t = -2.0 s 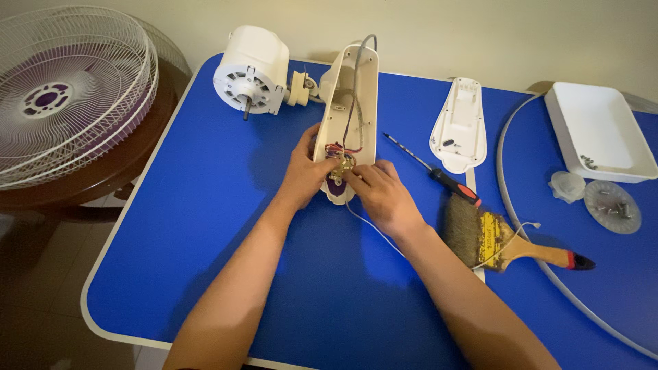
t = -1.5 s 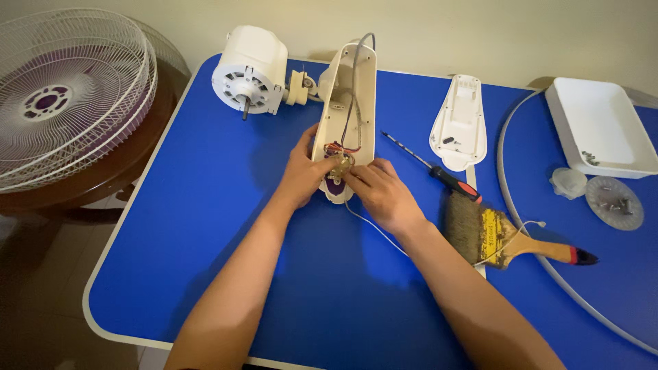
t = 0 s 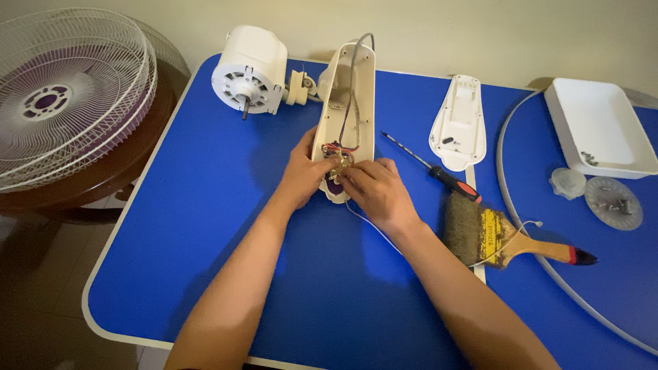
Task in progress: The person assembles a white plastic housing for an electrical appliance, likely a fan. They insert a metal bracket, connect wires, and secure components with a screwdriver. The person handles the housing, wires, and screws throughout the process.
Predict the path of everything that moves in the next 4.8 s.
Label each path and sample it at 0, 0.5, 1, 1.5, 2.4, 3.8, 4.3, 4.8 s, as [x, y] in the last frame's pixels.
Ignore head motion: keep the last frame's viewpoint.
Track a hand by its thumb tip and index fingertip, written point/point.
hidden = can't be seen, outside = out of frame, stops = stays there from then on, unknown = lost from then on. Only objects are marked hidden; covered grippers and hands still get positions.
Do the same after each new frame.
right hand: [344, 184]/[343, 173] [344, 184]/[342, 173] [345, 184]/[344, 174] [345, 185]/[343, 176] [345, 185]/[344, 174] [429, 153]/[427, 144] [467, 149]/[469, 144] [432, 139]/[433, 138]

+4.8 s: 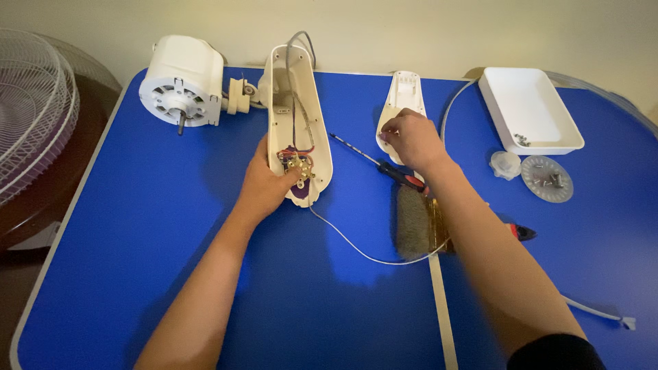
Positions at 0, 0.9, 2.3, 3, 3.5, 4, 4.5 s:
black and red screwdriver: [382, 166] [382, 166] [382, 166] [382, 166] [384, 165] [384, 166] [395, 138]
right hand: [384, 135]/[385, 133] [357, 145]/[357, 141] [306, 181]/[302, 175] [310, 179]/[308, 168] [403, 175]/[417, 163] [403, 184]/[413, 174] [414, 128]/[421, 125]

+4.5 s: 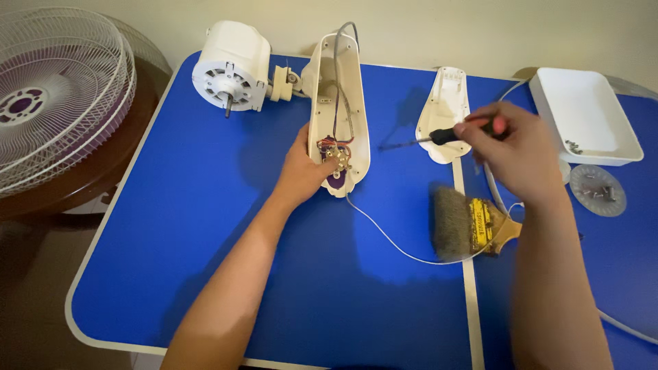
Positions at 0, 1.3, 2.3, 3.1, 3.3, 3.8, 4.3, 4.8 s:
black and red screwdriver: [442, 137] [406, 154] [463, 124] [502, 121] [503, 121] [515, 112] [499, 119] [505, 123]
right hand: [460, 129]/[467, 127] [425, 146]/[436, 129] [513, 107]/[516, 102] [547, 99]/[547, 107] [545, 103]/[548, 108] [568, 94]/[566, 99] [542, 99]/[543, 106] [549, 99]/[550, 108]

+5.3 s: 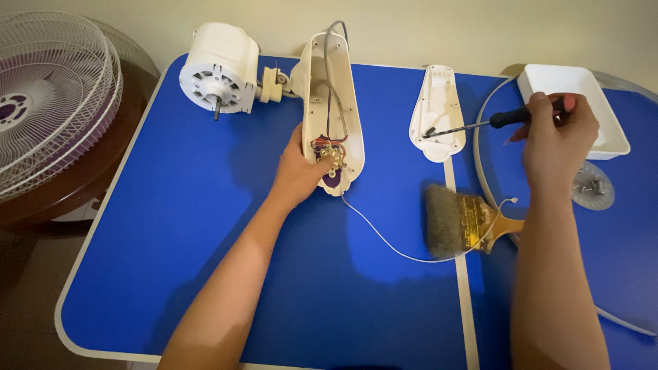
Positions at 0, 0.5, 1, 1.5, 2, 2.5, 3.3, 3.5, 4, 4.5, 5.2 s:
black and red screwdriver: [498, 120] [508, 116] [481, 137] [464, 142] [479, 141] [465, 135] [429, 138] [460, 122] [454, 128] [414, 141] [407, 143]
small metal screw: hidden hidden [400, 161] [387, 157] [397, 158] [370, 171] [348, 172] [360, 144] [356, 157] [339, 170] [337, 170]
right hand: [540, 99]/[539, 106] [555, 94]/[550, 104] [523, 112]/[519, 117] [510, 125]/[502, 124] [531, 126]/[519, 119] [520, 109]/[512, 108] [475, 103]/[470, 118] [524, 80]/[510, 104] [513, 83]/[508, 115] [457, 103]/[452, 118] [447, 105]/[443, 124]

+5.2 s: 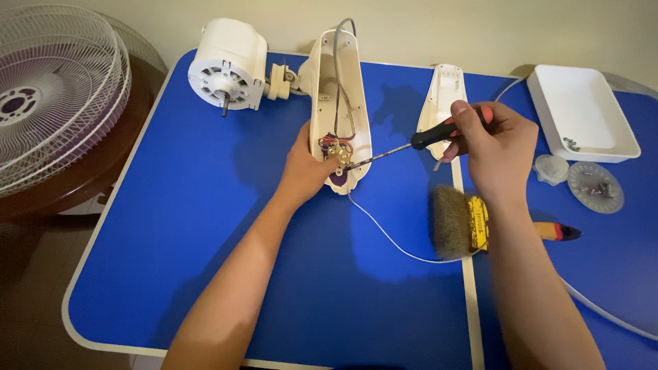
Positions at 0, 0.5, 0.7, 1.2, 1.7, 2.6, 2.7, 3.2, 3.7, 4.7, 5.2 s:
black and red screwdriver: [418, 141] [415, 140] [417, 141] [442, 135] [452, 153] [450, 184] stops
small metal screw: [347, 168] [347, 167] [347, 167] [358, 164] [377, 181] [373, 180] [373, 180] [363, 170] [353, 160] hidden hidden
right hand: [460, 103]/[455, 122] [454, 104]/[449, 119] [456, 103]/[450, 120] [494, 92]/[482, 115] [496, 123]/[485, 131] [424, 176]/[425, 159] [386, 186]/[386, 176] [370, 174]/[372, 171] [360, 165]/[360, 159] [343, 170]/[343, 162] [343, 172]/[340, 165]

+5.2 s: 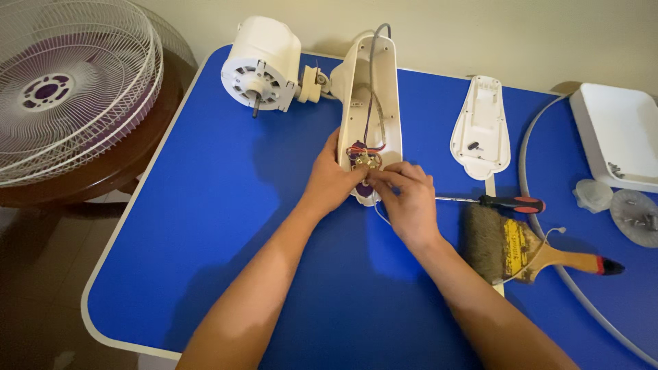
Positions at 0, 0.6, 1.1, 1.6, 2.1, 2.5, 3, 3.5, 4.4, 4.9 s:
black and red screwdriver: [482, 200] [482, 200] [482, 200] [482, 200] [482, 200] [482, 200] [482, 200] [482, 200] [482, 199] [494, 191]
right hand: [373, 182]/[371, 174] [369, 184]/[368, 174] [375, 183]/[372, 174] [374, 187]/[371, 180] [373, 186]/[372, 178] [374, 184]/[372, 175] [374, 188]/[367, 177] [374, 187]/[366, 177] [505, 218]/[502, 196] [525, 201]/[526, 184]

